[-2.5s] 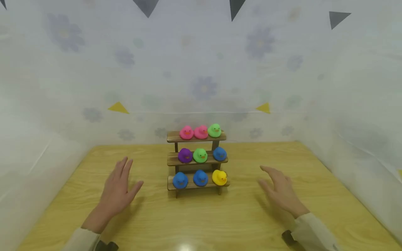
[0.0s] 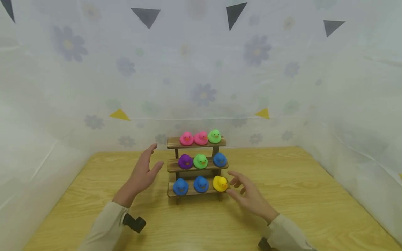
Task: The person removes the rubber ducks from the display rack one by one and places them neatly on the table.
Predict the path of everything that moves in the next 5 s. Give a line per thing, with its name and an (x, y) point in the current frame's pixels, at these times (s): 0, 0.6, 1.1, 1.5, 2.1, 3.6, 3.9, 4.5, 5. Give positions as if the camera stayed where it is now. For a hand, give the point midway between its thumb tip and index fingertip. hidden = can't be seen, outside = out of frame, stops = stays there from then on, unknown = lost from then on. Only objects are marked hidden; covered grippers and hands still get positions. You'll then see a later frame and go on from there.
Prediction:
yellow rubber duck: (220, 184) (220, 184) (220, 184) (220, 184) (221, 181) (244, 167) (244, 166) (242, 168) (241, 169)
left hand: (161, 152) (169, 147) (176, 148) stops
right hand: (230, 181) (227, 183) (226, 183) (225, 183) (226, 181) (249, 167) stops

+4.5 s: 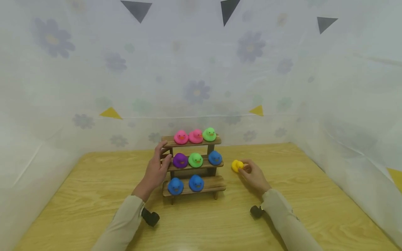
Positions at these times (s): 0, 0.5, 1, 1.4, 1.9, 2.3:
right hand: (241, 166) (243, 166) (247, 160) (242, 155) (226, 153) (215, 153)

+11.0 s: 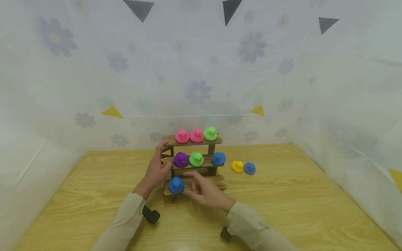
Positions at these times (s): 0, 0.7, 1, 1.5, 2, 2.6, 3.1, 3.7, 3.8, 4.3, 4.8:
blue rubber duck: (176, 185) (176, 185) (177, 185) (185, 185) (199, 183) (212, 178) (215, 178) (222, 175) (223, 174) (233, 169) (249, 159)
right hand: (185, 184) (177, 185) (178, 185) (186, 186) (201, 183) (215, 179) (219, 177) (226, 174) (227, 174) (237, 168) (252, 158)

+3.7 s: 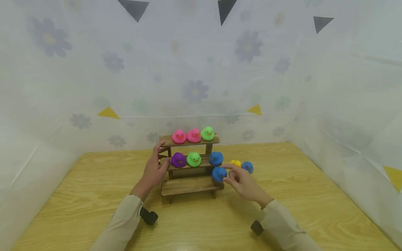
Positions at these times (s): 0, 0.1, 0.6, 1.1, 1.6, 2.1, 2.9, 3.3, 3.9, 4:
blue rubber duck: (219, 174) (221, 174) (231, 169) (246, 158) (257, 160) (259, 163) (259, 167) (258, 166) (258, 166) hidden
right hand: (223, 174) (225, 173) (235, 168) (249, 157) (262, 158) (264, 161) (264, 163) (265, 163) (248, 160) (244, 160)

